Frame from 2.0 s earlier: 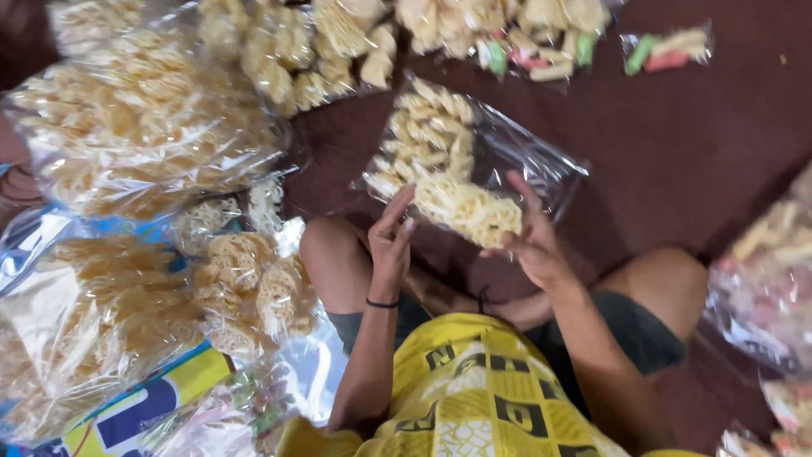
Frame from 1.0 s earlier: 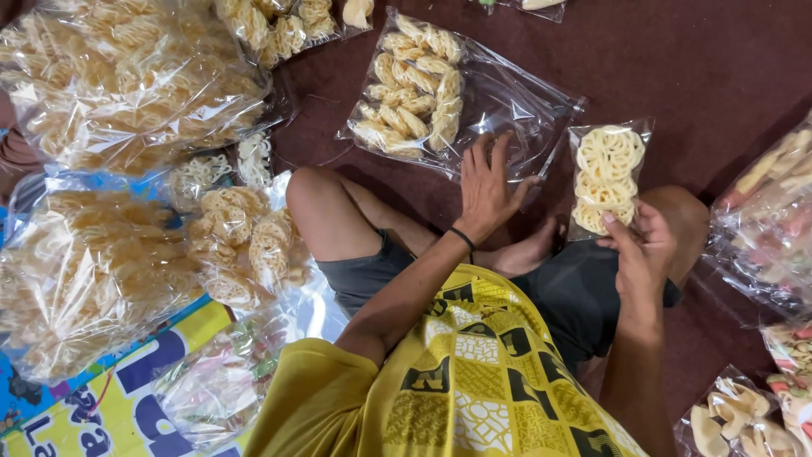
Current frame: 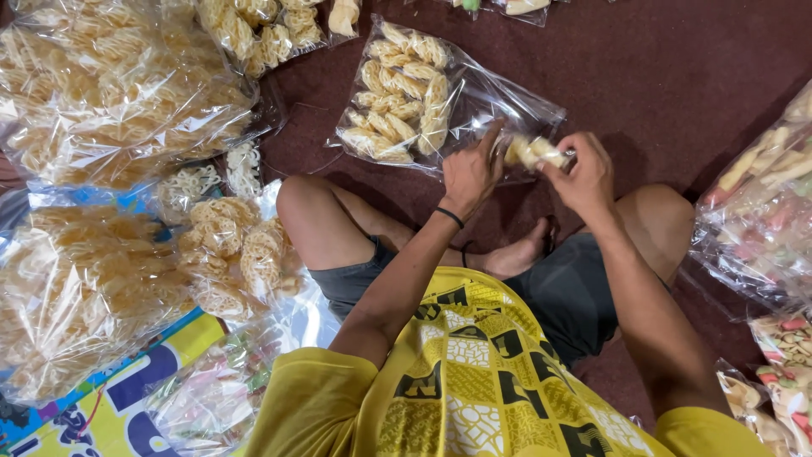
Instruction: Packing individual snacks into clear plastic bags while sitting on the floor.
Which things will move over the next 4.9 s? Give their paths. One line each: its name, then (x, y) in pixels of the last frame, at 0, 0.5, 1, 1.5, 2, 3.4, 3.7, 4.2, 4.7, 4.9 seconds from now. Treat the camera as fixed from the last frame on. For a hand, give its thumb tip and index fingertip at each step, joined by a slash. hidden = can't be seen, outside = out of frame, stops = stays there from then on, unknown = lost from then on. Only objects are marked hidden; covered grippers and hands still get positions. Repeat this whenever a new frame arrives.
small packet of round lattice crackers: (535, 154) (508, 110) (494, 77) (488, 76) (476, 71) (480, 57) stops
small packet of round lattice crackers: hidden hidden hidden hidden hidden outside (369, 51) (429, 174) (437, 183) (440, 175)
left hand: (508, 145)/(502, 125) (503, 150)/(503, 114) (533, 183)/(521, 144) (477, 181)/(481, 191) (472, 195)/(481, 207) (245, 20)/(215, 8) (328, 82)/(338, 65) (367, 152)/(421, 158) (419, 169)/(422, 153) (433, 169)/(424, 144)
right hand: (540, 167)/(561, 152) (524, 129)/(540, 122) (512, 83)/(530, 76) (490, 87)/(509, 79) (481, 84)/(506, 83) (628, 149)/(636, 139) (479, 125)/(518, 68) (455, 194)/(430, 177) (457, 208)/(454, 184) (448, 204)/(462, 179)

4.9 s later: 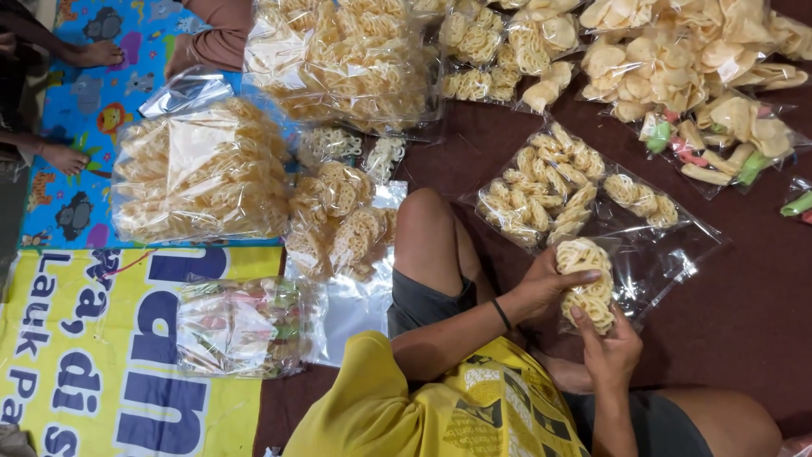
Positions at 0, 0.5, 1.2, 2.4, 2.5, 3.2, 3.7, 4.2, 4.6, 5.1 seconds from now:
large clear plastic bag of cracker packets: (594, 209) (594, 209) (608, 228) (609, 228) (610, 226) (594, 222) (589, 221) stops
small packet of round lattice crackers: (585, 286) (569, 281) (762, 369) (659, 248) (642, 236) (627, 216) (620, 208) stops
small packet of round lattice crackers: (467, 85) (467, 85) (467, 85) (467, 85) (467, 85) (467, 85) (467, 85) (467, 85) (464, 94) (505, 105)
left hand: (590, 279)/(586, 252) (579, 260)/(571, 253) (671, 321)/(686, 259) (684, 300)/(697, 285) (695, 311)/(697, 295) (608, 305)/(603, 309) (584, 283)/(564, 292) (529, 149)/(524, 160) (499, 112)/(496, 65) (508, 96)/(497, 79)
right hand: (577, 313)/(598, 299) (578, 325)/(623, 297) (753, 393)/(807, 404) (678, 267)/(711, 256) (669, 254)/(701, 248) (655, 235)/(671, 229) (632, 227)/(660, 211) (751, 312)/(774, 300) (778, 332)/(800, 328) (767, 324)/(784, 319)

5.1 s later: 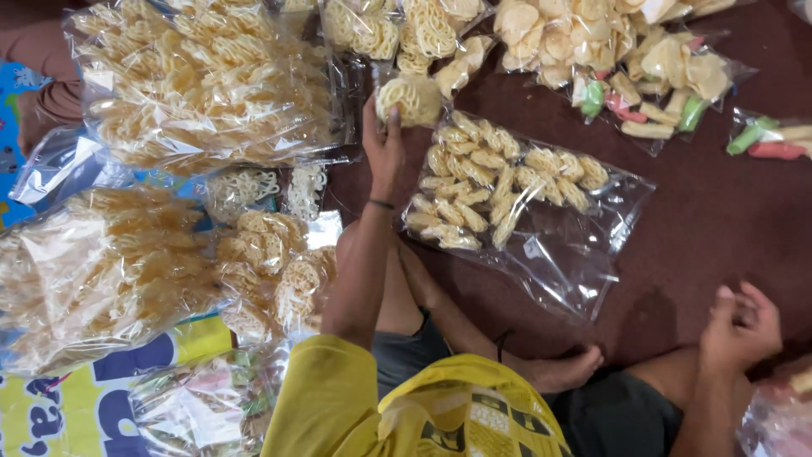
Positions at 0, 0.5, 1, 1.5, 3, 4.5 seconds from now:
large clear plastic bag of cracker packets: (527, 203) (527, 203) (527, 203) (527, 203) (535, 219) (520, 204)
small packet of round lattice crackers: (409, 99) (503, 354) (566, 327) (605, 313) (595, 239) (549, 223)
left hand: (396, 111)/(380, 91) (484, 367)/(508, 350) (496, 291)/(542, 298) (543, 276)/(558, 276) (597, 290)/(604, 278) (540, 294)/(538, 300)
right hand: (728, 294)/(745, 286) (555, 347)/(536, 322) (587, 361)/(642, 344) (602, 350)/(627, 328) (609, 263)/(621, 239) (561, 243)/(584, 233)

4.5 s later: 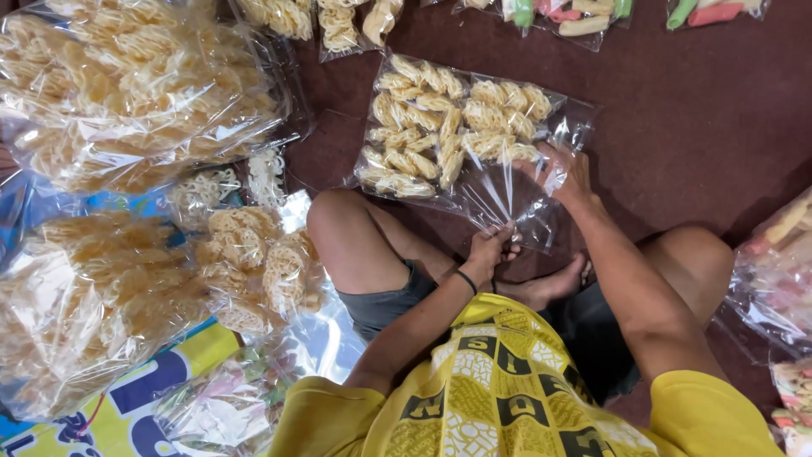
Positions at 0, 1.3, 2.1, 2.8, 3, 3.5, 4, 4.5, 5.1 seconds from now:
large clear plastic bag of cracker packets: (472, 142) (496, 114) (495, 102) stops
small packet of round lattice crackers: (499, 149) (509, 136) stops
small packet of round lattice crackers: outside outside outside outside (378, 23) (473, 255) (469, 220) (563, 225) (541, 235)
left hand: (512, 224)/(513, 231) (458, 143)/(428, 137) (374, 47)/(365, 53) outside (351, 47)/(361, 40) (446, 214)/(461, 222) (487, 215)/(487, 208) (516, 220)/(473, 180) (496, 201)/(488, 200)
right hand: (515, 165)/(536, 151) (514, 172)/(526, 176) (703, 211)/(712, 206) (695, 197)/(701, 193) (685, 194)/(694, 186) (495, 259)/(483, 247) (477, 269)/(469, 248) (553, 256)/(583, 233) (553, 254)/(567, 234)

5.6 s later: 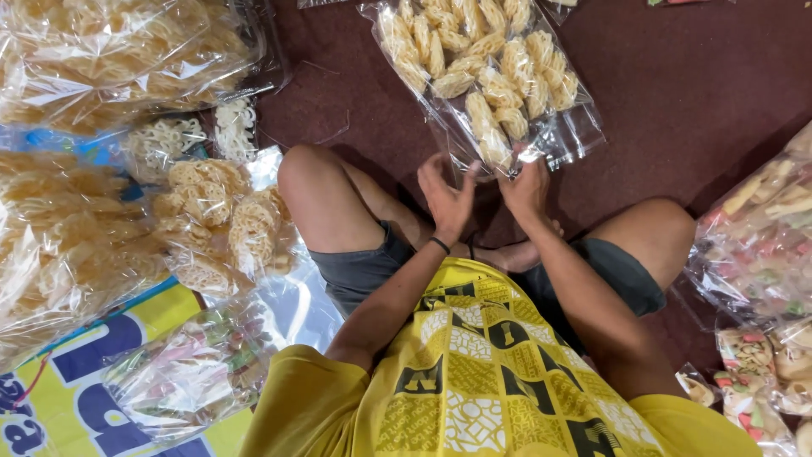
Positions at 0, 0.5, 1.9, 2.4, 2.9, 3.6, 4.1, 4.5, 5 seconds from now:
large clear plastic bag of cracker packets: (488, 74) (489, 84) (472, 77) (482, 63) stops
small packet of round lattice crackers: (488, 131) (480, 120) (475, 97) stops
small packet of round lattice crackers: outside outside outside outside outside (417, 61) (479, 211) (441, 210) (586, 187)
left hand: (478, 166)/(445, 155) (458, 177)/(474, 191) (470, 195)/(471, 209) (371, 45)/(374, 72) (350, 5)/outside (394, 115)/(393, 70) (427, 191)/(441, 182) (423, 180)/(433, 187) (503, 197)/(484, 140)
right hand: (495, 168)/(515, 148) (499, 159)/(505, 163) (501, 171)/(510, 146) (656, 151)/(665, 144) (656, 134)/(660, 128) (593, 152)/(569, 149) (482, 237)/(485, 215) (457, 241)/(480, 193) (581, 203)/(610, 190)

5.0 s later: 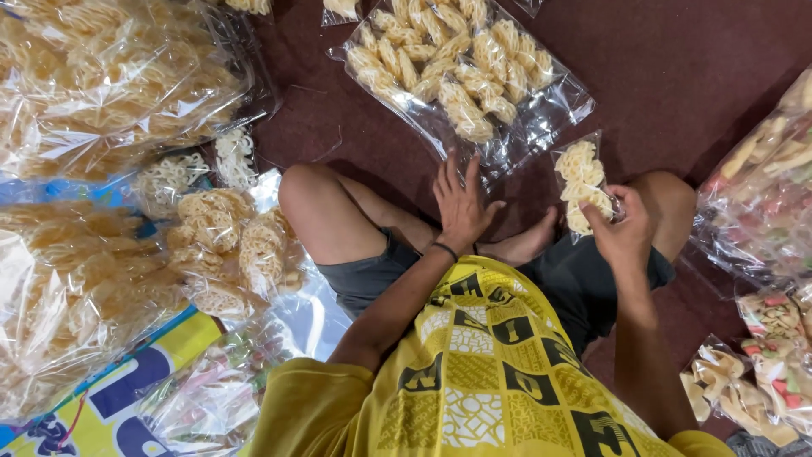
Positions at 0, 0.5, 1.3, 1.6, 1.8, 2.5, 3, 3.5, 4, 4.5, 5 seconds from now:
small packet of round lattice crackers: (584, 187) (540, 178) (514, 152) (476, 155) (464, 149) (457, 127) (437, 110) stops
small packet of round lattice crackers: outside outside outside outside outside outside outside outside outside outside (489, 181)
left hand: (504, 204)/(477, 152) (488, 171)/(483, 169) (477, 177)/(467, 179) (462, 164)/(450, 174) (451, 167)/(454, 176) (450, 168)/(451, 181) (457, 173)/(452, 185) (391, 128)/(385, 116) (250, 17)/(273, 30) (294, 15)/(293, 10) (446, 181)/(444, 152)
right hand: (581, 202)/(608, 186) (543, 198)/(556, 173) (525, 156)/(535, 141) (485, 179)/(496, 155) (472, 173)/(477, 149) (448, 141)/(467, 114) (458, 135)/(469, 142) (549, 174)/(546, 157) (639, 125)/(643, 122) (611, 111)/(616, 109) (516, 180)/(512, 140)

